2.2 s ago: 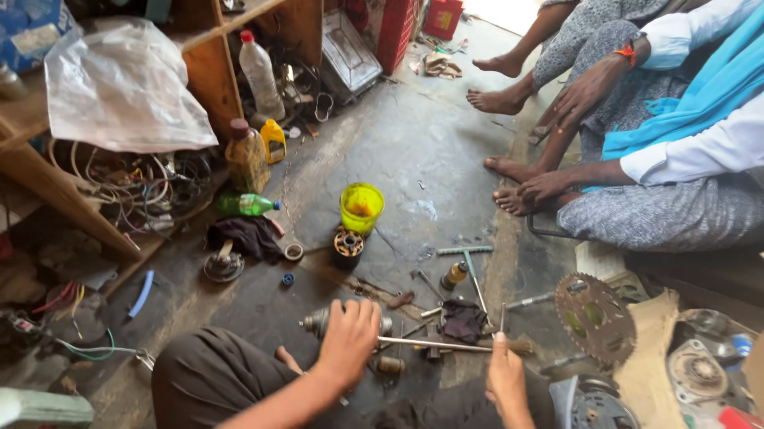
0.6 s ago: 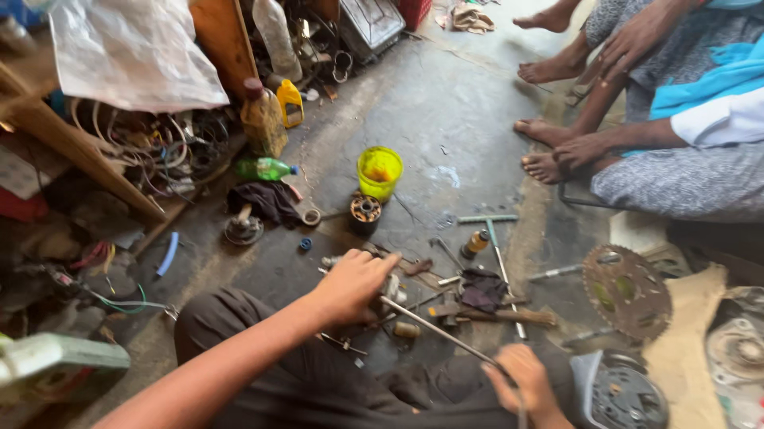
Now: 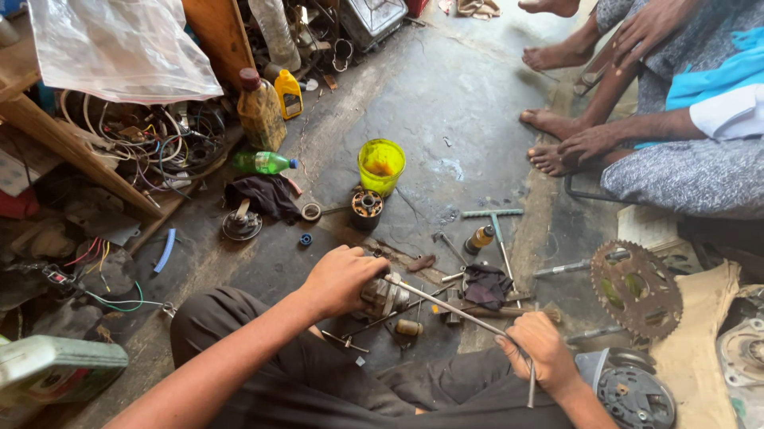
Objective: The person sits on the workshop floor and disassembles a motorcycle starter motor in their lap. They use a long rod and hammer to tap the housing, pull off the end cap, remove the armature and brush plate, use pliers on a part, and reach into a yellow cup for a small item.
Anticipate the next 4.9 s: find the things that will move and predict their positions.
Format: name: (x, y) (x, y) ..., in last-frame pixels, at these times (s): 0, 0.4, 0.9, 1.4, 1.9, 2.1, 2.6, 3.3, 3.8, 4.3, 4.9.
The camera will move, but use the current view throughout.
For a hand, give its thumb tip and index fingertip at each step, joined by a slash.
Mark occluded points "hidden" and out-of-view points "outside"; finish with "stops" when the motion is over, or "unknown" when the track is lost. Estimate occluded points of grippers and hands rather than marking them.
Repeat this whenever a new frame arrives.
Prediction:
long steel T-handle socket wrench: (463, 315) (462, 297) (454, 300) (456, 297) (451, 305) (450, 303) (456, 310) (438, 332) (441, 332) (441, 330) (448, 321)
starter motor with armature and solenoid: (368, 290) (371, 282) (361, 279) (361, 278) (362, 276) (358, 278) (358, 280) (358, 282) (360, 277) (358, 278) (363, 285)
left hand: (364, 305)/(382, 266) (363, 305)/(384, 266) (363, 302)/(384, 259) (358, 304)/(382, 261) (354, 305)/(385, 263) (351, 304)/(379, 264) (353, 299)/(384, 257) (352, 301)/(379, 268) (349, 296)/(381, 270) (345, 301)/(381, 267) (354, 304)/(388, 260)
right hand: (497, 339)/(509, 337) (498, 321)/(506, 310) (488, 314)/(499, 324) (491, 317)/(493, 307) (479, 314)/(485, 317) (479, 308)/(487, 316) (496, 348)/(502, 355) (469, 360)/(479, 366) (468, 356)/(481, 352) (469, 350)/(486, 365) (484, 353)/(498, 360)

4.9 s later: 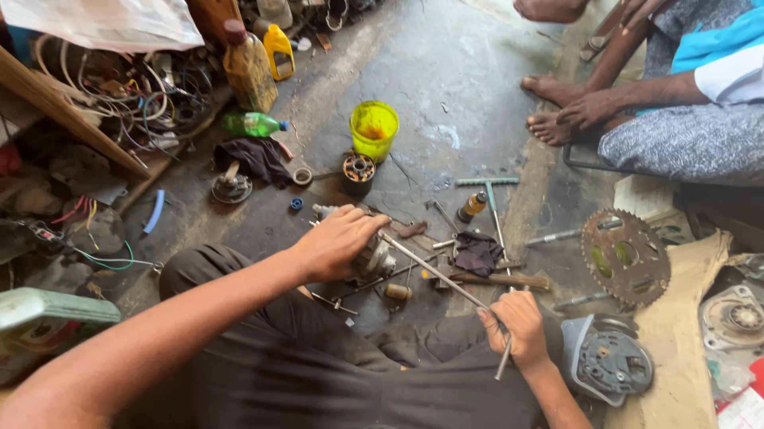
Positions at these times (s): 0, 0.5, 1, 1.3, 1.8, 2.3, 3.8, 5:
long steel T-handle socket wrench: (446, 279) (449, 265) (450, 272) (453, 277) (448, 274) (449, 277) (446, 263) (452, 263)
left hand: (352, 262)/(386, 217) (355, 266)/(391, 220) (356, 266)/(394, 223) (359, 267)/(390, 230) (363, 265)/(388, 227) (360, 265)/(391, 228) (375, 242)/(387, 219) (355, 268)/(387, 221)
right hand: (481, 309)/(495, 315) (482, 286)/(493, 289) (480, 295)/(491, 293) (481, 304)/(495, 305) (476, 297)/(483, 297) (475, 292)/(472, 305) (479, 269)/(490, 282) (482, 278)/(488, 273)

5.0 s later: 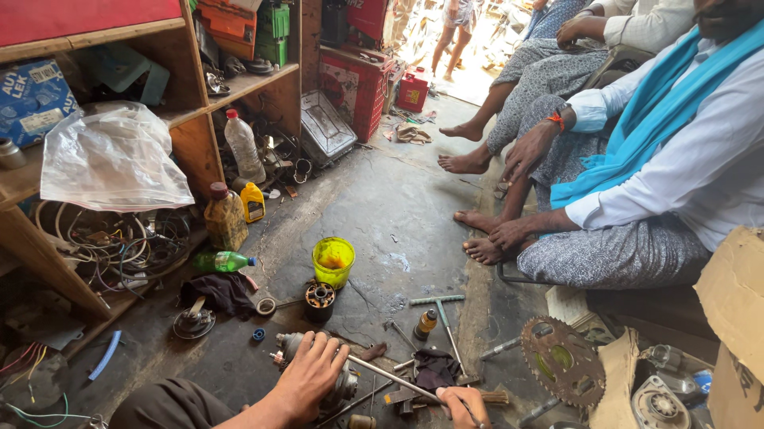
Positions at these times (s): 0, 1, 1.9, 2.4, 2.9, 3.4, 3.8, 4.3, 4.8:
long steel T-handle socket wrench: (408, 384) (407, 387) (408, 384) (390, 381) (400, 386) (400, 390) (405, 386) (385, 413) (392, 414)
left hand: (310, 398)/(341, 343) (309, 398)/(341, 345) (322, 370)/(341, 339) (311, 361)/(329, 336) (302, 390)/(327, 345) (303, 397)/(329, 345) (313, 402)/(338, 340) stops
right hand: (439, 397)/(444, 391) (436, 388)/(437, 392) (432, 382)/(433, 376) (421, 386)/(426, 384) (428, 398)/(438, 399) (440, 397)/(454, 414) (445, 412)/(457, 416) outside outside

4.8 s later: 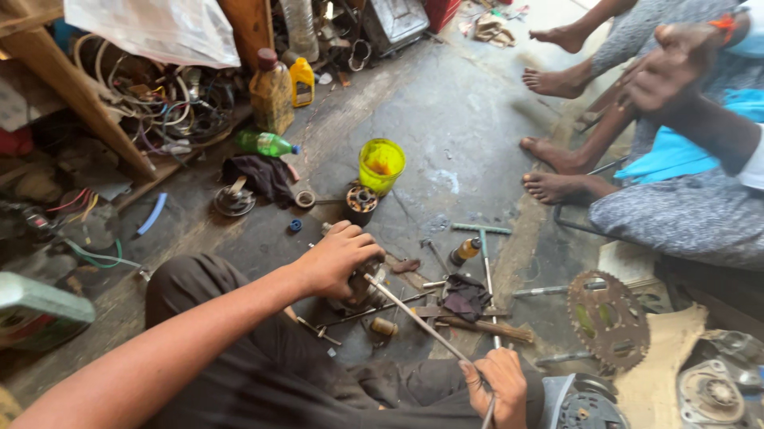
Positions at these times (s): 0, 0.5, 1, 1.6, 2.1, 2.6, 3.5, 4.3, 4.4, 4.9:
long steel T-handle socket wrench: (434, 334) (454, 327) (445, 324) (445, 325) (466, 289) (373, 233) stops
starter motor with armature and solenoid: (356, 272) (353, 272) (353, 271) (359, 275) (359, 266) (334, 256) (385, 280) (371, 298) (361, 291) (269, 253)
hollow steel cylinder: hidden hidden hidden hidden hidden hidden (329, 285) (356, 278) (359, 277) (376, 272)
left hand: (351, 296)/(379, 258) (339, 300)/(387, 253) (341, 288)/(385, 253) (343, 292)/(382, 253) (375, 255)/(375, 230) (306, 188)/(347, 201) (315, 195)/(318, 192) (363, 310)/(347, 286) (343, 298)/(335, 273) (261, 273)/(255, 247)
right hand: (460, 362)/(475, 367) (461, 358)/(477, 357) (459, 344)/(470, 357) (478, 334)/(483, 342) (570, 328)/(557, 342) (501, 320)/(548, 315) (382, 288)/(406, 273) (378, 330)/(401, 304) (358, 325)/(376, 296) (372, 288)/(430, 271)

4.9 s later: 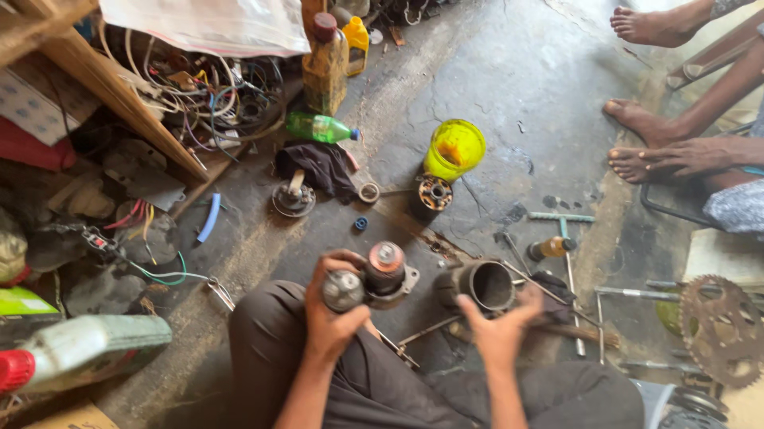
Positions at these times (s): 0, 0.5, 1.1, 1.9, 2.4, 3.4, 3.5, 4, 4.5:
starter motor with armature and solenoid: (368, 280) (384, 275) (413, 290) (391, 285) stops
black motor housing with brush plate: (431, 198) (434, 195) (554, 324) (460, 315) (419, 303) stops
left hand: (361, 303)/(352, 274) (382, 299)/(373, 271) (396, 306)/(417, 273) (364, 295)/(396, 275) (361, 291)/(395, 273) (366, 293)/(405, 275) stops
right hand: (461, 296)/(529, 281) (411, 199)/(451, 182) (567, 353)/(573, 286) (433, 333)/(484, 290) (395, 320)/(437, 277) stops

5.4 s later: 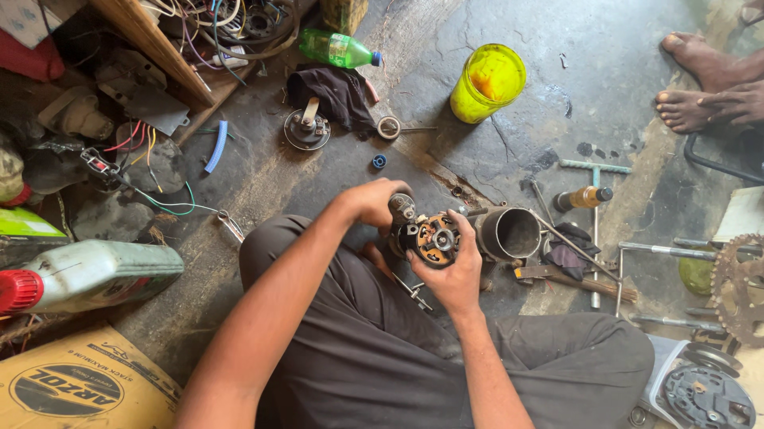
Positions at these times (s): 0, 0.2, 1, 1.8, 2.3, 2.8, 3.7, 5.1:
left hand: (386, 234)/(412, 200) (405, 232)/(406, 190) (427, 247)/(410, 182) (422, 253)/(402, 193) (423, 244)/(403, 184) (398, 206)/(404, 178) (409, 220)/(416, 181) (407, 225)/(417, 186)
right hand: (411, 253)/(452, 211) (411, 250)/(453, 209) (409, 257)/(450, 214) (454, 240)/(436, 218) (448, 240)/(433, 217) (427, 248)/(441, 212) (432, 252)/(453, 198) (424, 250)/(452, 205)

